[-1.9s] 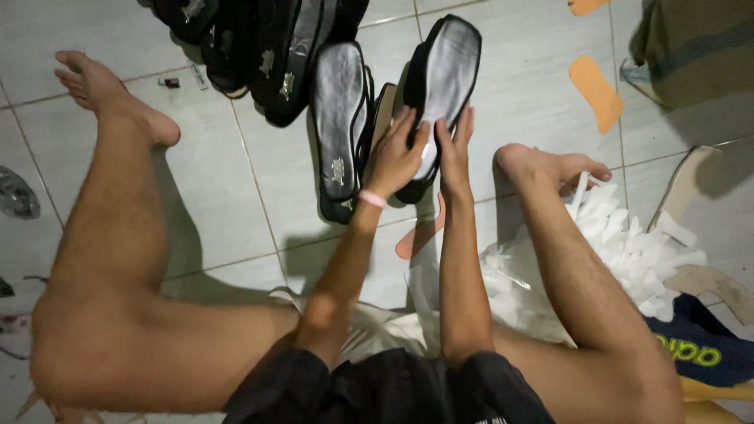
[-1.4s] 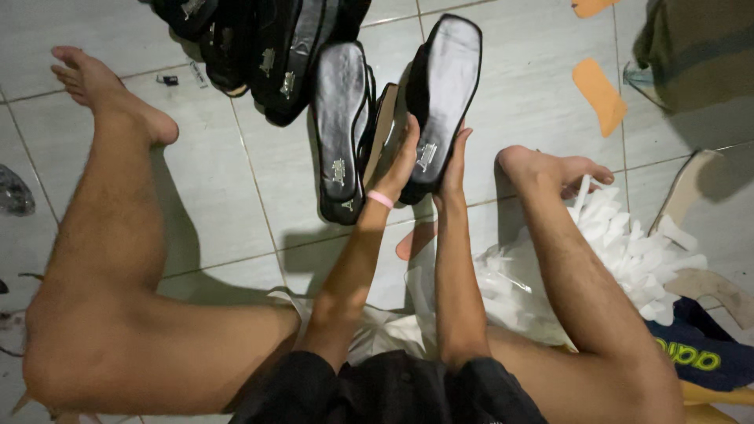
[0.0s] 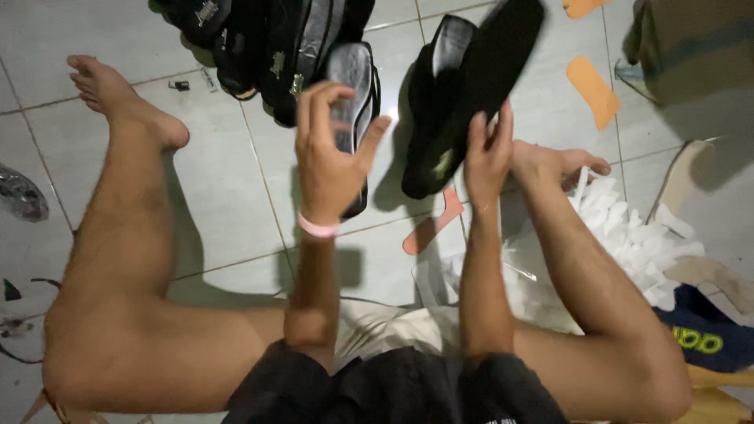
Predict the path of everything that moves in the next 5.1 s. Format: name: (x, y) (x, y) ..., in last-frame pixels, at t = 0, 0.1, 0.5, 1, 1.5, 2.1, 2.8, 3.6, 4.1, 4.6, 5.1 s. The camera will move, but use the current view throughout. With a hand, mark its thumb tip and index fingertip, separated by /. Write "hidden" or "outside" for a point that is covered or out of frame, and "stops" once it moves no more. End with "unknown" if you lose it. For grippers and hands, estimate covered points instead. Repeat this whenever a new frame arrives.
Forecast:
pink paper template: (434, 224) (434, 224) (434, 224) (454, 210) (345, 214) (344, 178) (343, 137) (308, 157) (308, 157) (319, 189) (315, 184)
black insole with logo: (481, 88) (470, 85) (455, 84) stops
black insole with tan underside: (350, 112) (350, 112) (350, 112) (350, 112) (350, 112) (350, 132) (347, 132) (341, 130) (343, 161) stops
left hand: (387, 122)/(350, 95) (368, 132)/(317, 97) (375, 169)/(316, 135) (443, 228)/(434, 203) (362, 230)/(336, 217) (373, 147)/(330, 93) (397, 37)/(400, 54) (310, 133)/(312, 113) (330, 178)/(320, 145) (340, 150)/(314, 121) (341, 247)/(335, 185)
right hand: (476, 118)/(491, 98) (475, 95)/(496, 72) (621, 75)/(629, 63) (538, 145)/(552, 136) (561, 128)/(567, 113) (426, 194)/(421, 184) (324, 223)/(349, 164) (399, 139)/(373, 123) (378, 169)/(370, 149) (364, 162)/(385, 139) (355, 217)/(363, 179)

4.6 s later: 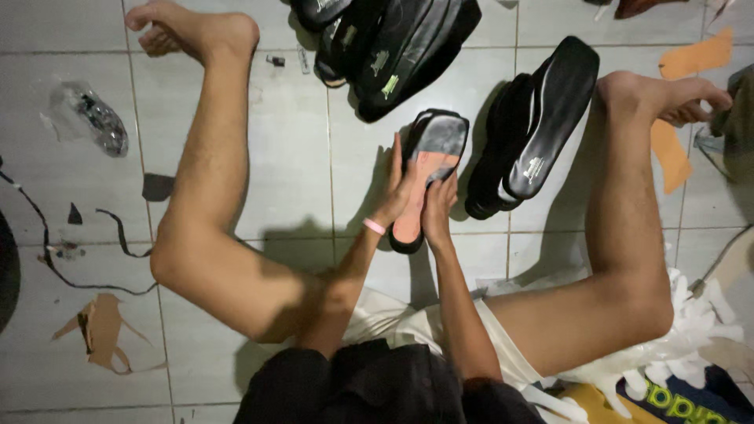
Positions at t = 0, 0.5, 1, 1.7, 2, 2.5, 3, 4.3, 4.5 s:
thin marking pen: hidden hidden hidden hidden hidden (467, 206) (452, 178) (457, 218) (457, 216)
left hand: (421, 157)/(400, 122) (397, 248)/(409, 188) (397, 257)/(413, 197) (398, 254)/(416, 202) (410, 230)/(412, 195) (411, 219)/(428, 168) (413, 220)/(430, 169) (437, 219)/(415, 179) (407, 263)/(412, 207)
right hand: (437, 172)/(459, 154) (414, 223)/(431, 188) (410, 238)/(422, 195) (411, 235)/(423, 195) (410, 235)/(426, 193) (476, 203)/(470, 195) (463, 193)/(458, 177) (454, 218)/(451, 210) (415, 241)/(428, 197)

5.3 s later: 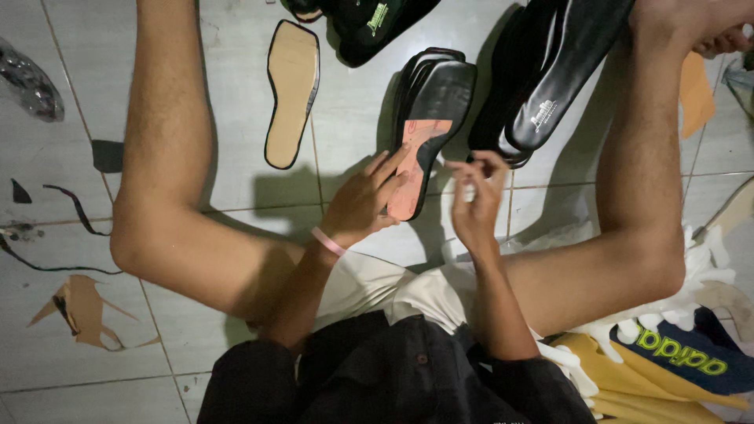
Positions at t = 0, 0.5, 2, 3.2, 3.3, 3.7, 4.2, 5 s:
pink paper template: (412, 167) (414, 165) (409, 149) (413, 162) (412, 163) (412, 163) (407, 151) (408, 165)
black insole with logo: hidden hidden (427, 132) (427, 132) (427, 132) (427, 132) (425, 131) (323, 103)
thin marking pen: (455, 166) (465, 154) hidden (474, 171) (462, 147) (446, 136) (472, 183) hidden
left hand: (395, 223)/(406, 179) (395, 219)/(416, 148) (428, 181)/(411, 139) (395, 215)/(404, 172) (397, 211)/(403, 172) (395, 210)/(413, 141) (422, 173)/(403, 135) (407, 220)/(396, 155)
right hand: (453, 175)/(457, 160) (473, 158)/(466, 145) (437, 183)/(439, 162) (477, 165)/(471, 159) (470, 162)/(466, 148) (455, 155)/(447, 140) (480, 183)/(473, 176) (412, 202)/(421, 158)

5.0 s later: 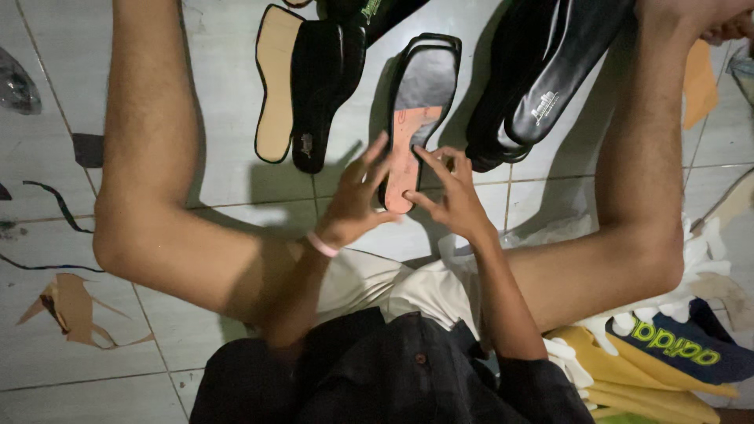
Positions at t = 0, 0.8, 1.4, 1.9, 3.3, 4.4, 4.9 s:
pink paper template: (404, 159) (403, 157) (405, 157) (403, 155) (402, 142) stops
thin marking pen: hidden (451, 163) (445, 136) (421, 180) hidden hidden (447, 156)
left hand: (403, 215)/(391, 149) (392, 215)/(400, 165) (387, 211)/(395, 178) (392, 213)/(400, 170) (393, 209)/(383, 142) (389, 203)/(391, 155) (394, 181)/(399, 121)
right hand: (408, 197)/(417, 152) (433, 173)/(436, 156) (457, 146)/(453, 135) (438, 197)/(426, 179) (400, 185)/(418, 137) (399, 179)/(408, 135) (451, 149)/(446, 143)

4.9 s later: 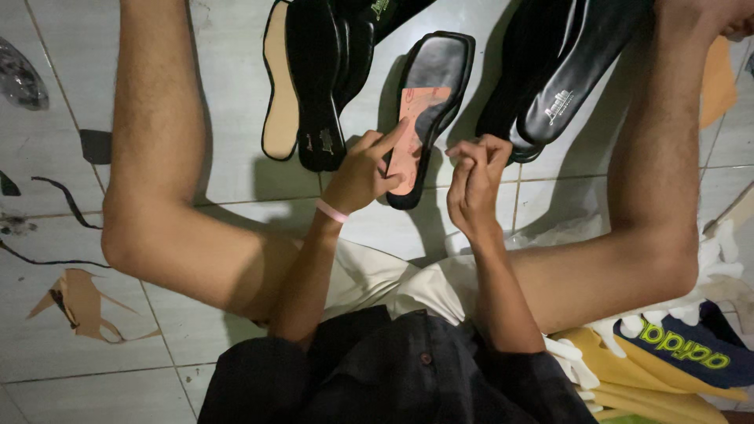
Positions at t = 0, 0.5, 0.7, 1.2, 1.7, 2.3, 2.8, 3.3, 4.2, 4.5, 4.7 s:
pink paper template: (409, 139) (410, 140) (410, 140) (380, 110) (298, 96) (408, 137) (407, 151) stops
black insole with logo: (424, 110) (424, 110) (424, 110) (389, 90) (317, 77) (294, 78) stops
black insole with logo: hidden hidden hidden (418, 97) (418, 97) (421, 114) (422, 121) stops
thin marking pen: (457, 155) (448, 115) (426, 127) (486, 164) (486, 169) (449, 167) (446, 192) hidden hidden hidden hidden
left hand: (402, 180)/(408, 119) (402, 178)/(414, 105) (404, 177)/(415, 103) (394, 152)/(383, 139) (325, 136)/(294, 107) (417, 175)/(405, 144) (395, 211)/(396, 159) (394, 208)/(405, 152) (400, 211)/(404, 154) stops
right hand: (461, 149)/(456, 142) (459, 127)/(456, 114) (434, 152)/(427, 136) (495, 163)/(488, 156) (500, 169)/(491, 159) (467, 172)/(457, 170) (426, 188)/(430, 163) (413, 195)/(422, 151) (416, 199)/(421, 153) stops

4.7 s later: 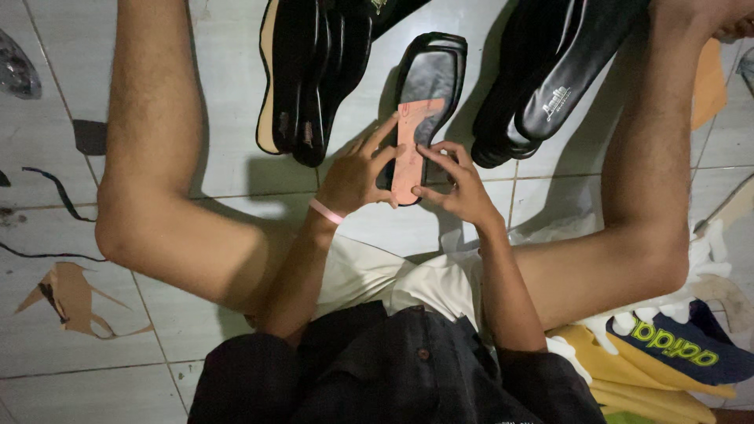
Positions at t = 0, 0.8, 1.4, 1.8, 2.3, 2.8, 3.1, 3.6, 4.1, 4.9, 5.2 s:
pink paper template: (409, 150) (409, 150) (408, 142) (411, 141) (320, 102) (404, 147) (405, 148) (404, 150) (404, 150) (402, 144) (408, 141)
black insole with logo: (422, 120) (422, 120) (422, 120) (421, 118) (346, 91) (326, 83) stops
thin marking pen: hidden (459, 157) (415, 142) (464, 162) (459, 158) hidden hidden hidden hidden (406, 146) (452, 155)
left hand: (397, 208)/(401, 150) (394, 198)/(408, 143) (399, 201)/(410, 121) (428, 166)/(407, 118) (349, 135)/(316, 94) (406, 178)/(381, 127) (389, 210)/(390, 152) (386, 207)/(395, 161) (397, 176)/(411, 128) (398, 173)/(415, 116) (419, 169)/(409, 123)
right hand: (413, 196)/(419, 149) (473, 150)/(464, 147) (429, 163)/(418, 145) (482, 168)/(473, 161) (480, 164)/(471, 157) (409, 185)/(424, 145) (402, 188)/(416, 142) (400, 188)/(413, 143) (415, 176)/(426, 143) (425, 165)/(415, 150) (472, 169)/(464, 163)

